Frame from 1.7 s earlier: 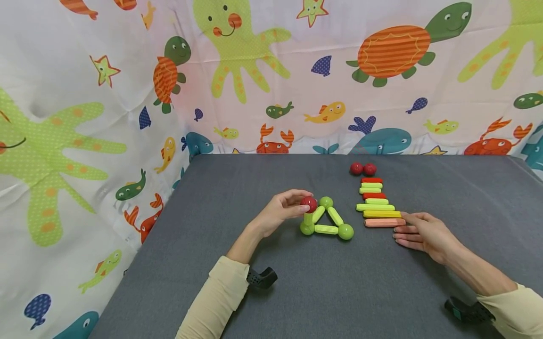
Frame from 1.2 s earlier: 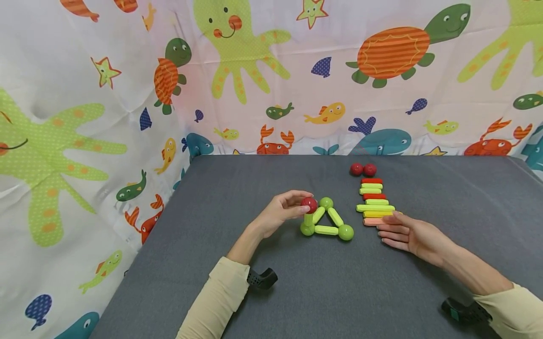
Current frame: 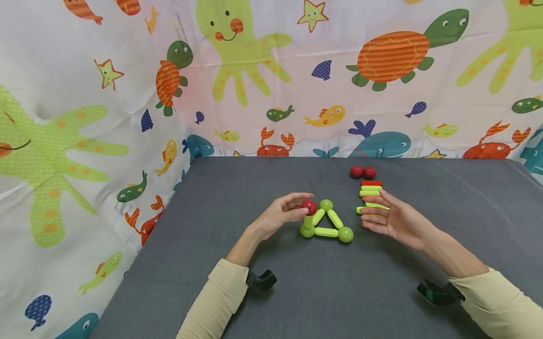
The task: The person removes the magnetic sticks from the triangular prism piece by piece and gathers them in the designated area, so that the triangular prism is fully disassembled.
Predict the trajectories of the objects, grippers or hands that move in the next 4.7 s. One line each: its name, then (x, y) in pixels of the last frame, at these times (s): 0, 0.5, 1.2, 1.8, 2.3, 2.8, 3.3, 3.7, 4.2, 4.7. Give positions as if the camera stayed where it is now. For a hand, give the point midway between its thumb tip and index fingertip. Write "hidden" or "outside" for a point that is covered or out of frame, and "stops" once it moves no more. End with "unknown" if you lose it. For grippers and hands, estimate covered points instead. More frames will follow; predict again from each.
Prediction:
red magnetic ball: (309, 207) (309, 208) (309, 207) (302, 203) (302, 204) (302, 204) (303, 205) (303, 205) (307, 198) (323, 194)
left hand: (310, 204) (312, 214) (313, 220) (308, 218) (308, 220) (308, 218) (309, 219) (309, 220) (309, 220) (310, 225)
right hand: (373, 195) (356, 188) (343, 185) (335, 182) (323, 178) (314, 182) (303, 194) (303, 200) (308, 191) (324, 188)

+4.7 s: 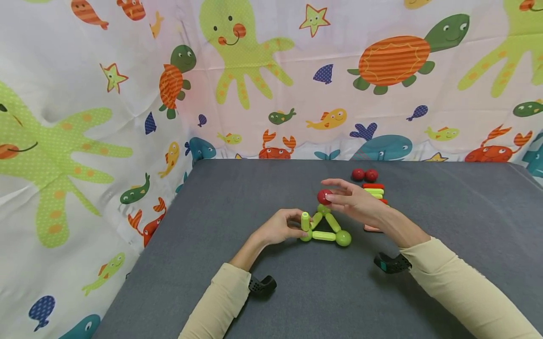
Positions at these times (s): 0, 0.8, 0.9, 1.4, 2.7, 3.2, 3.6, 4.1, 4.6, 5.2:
red magnetic ball: (325, 197) (352, 186) (356, 184) (374, 177) (389, 175) (385, 175) stops
green magnetic ball: (343, 238) (339, 227) stops
left hand: (311, 228) (308, 224) (308, 224) (307, 221) (307, 217) stops
right hand: (325, 190) (353, 181) (358, 179) (376, 174) (386, 169) (382, 170) (384, 170) (384, 171) (391, 167) (392, 163)

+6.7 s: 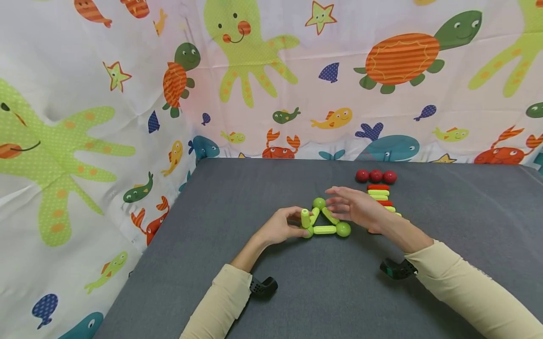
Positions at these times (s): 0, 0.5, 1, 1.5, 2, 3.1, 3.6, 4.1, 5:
short lime green magnetic stick: (305, 218) (305, 218) (304, 218) (305, 217) (307, 208) (347, 207) (373, 213) (391, 225) (394, 235)
right hand: (331, 190) (315, 196) (305, 211) (303, 214) (306, 204) (345, 197) (371, 202) (393, 216) (398, 226)

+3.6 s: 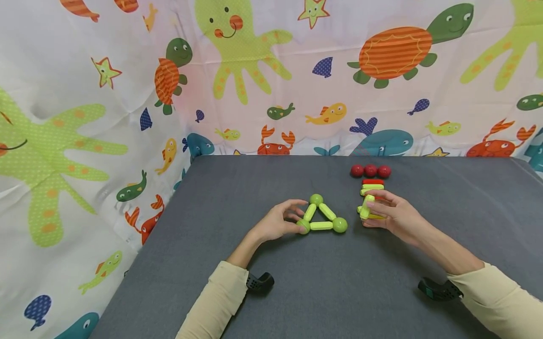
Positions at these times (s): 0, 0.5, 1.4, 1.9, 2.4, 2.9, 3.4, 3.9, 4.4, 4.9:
short lime green magnetic stick: (367, 207) (386, 220) (389, 229) stops
right hand: (366, 197) (387, 210) (393, 221) (394, 221) (398, 223) (390, 222) (387, 220) (364, 218) (355, 214) (344, 214)

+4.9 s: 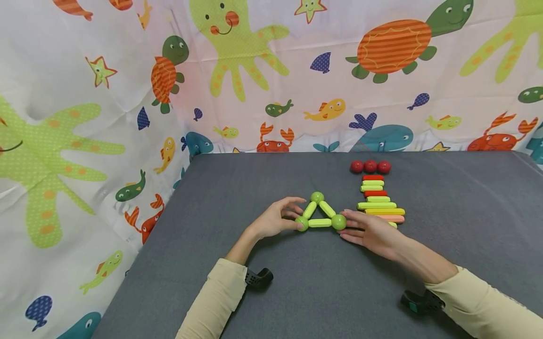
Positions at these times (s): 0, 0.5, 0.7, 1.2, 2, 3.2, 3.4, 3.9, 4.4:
green magnetic ball: (339, 222) (337, 220) (337, 220) (338, 220) (339, 223) (353, 207) (358, 203) (370, 192) (383, 184)
right hand: (344, 211) (336, 211) (335, 211) (334, 213) (332, 216) (353, 200) (358, 197) (372, 187) (386, 179)

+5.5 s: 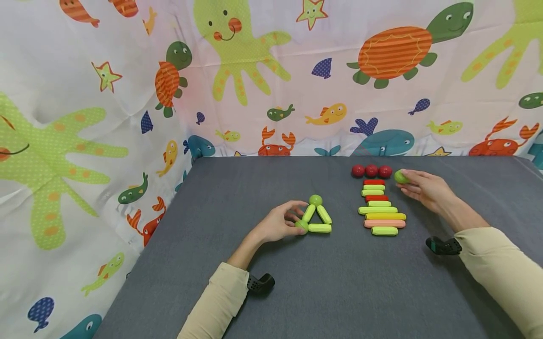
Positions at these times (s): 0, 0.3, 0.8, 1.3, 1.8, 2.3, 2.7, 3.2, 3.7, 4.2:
right hand: (400, 170) (401, 167) (401, 165) (400, 167) (400, 167) (400, 167) (400, 167) (401, 167) (408, 166) (411, 166)

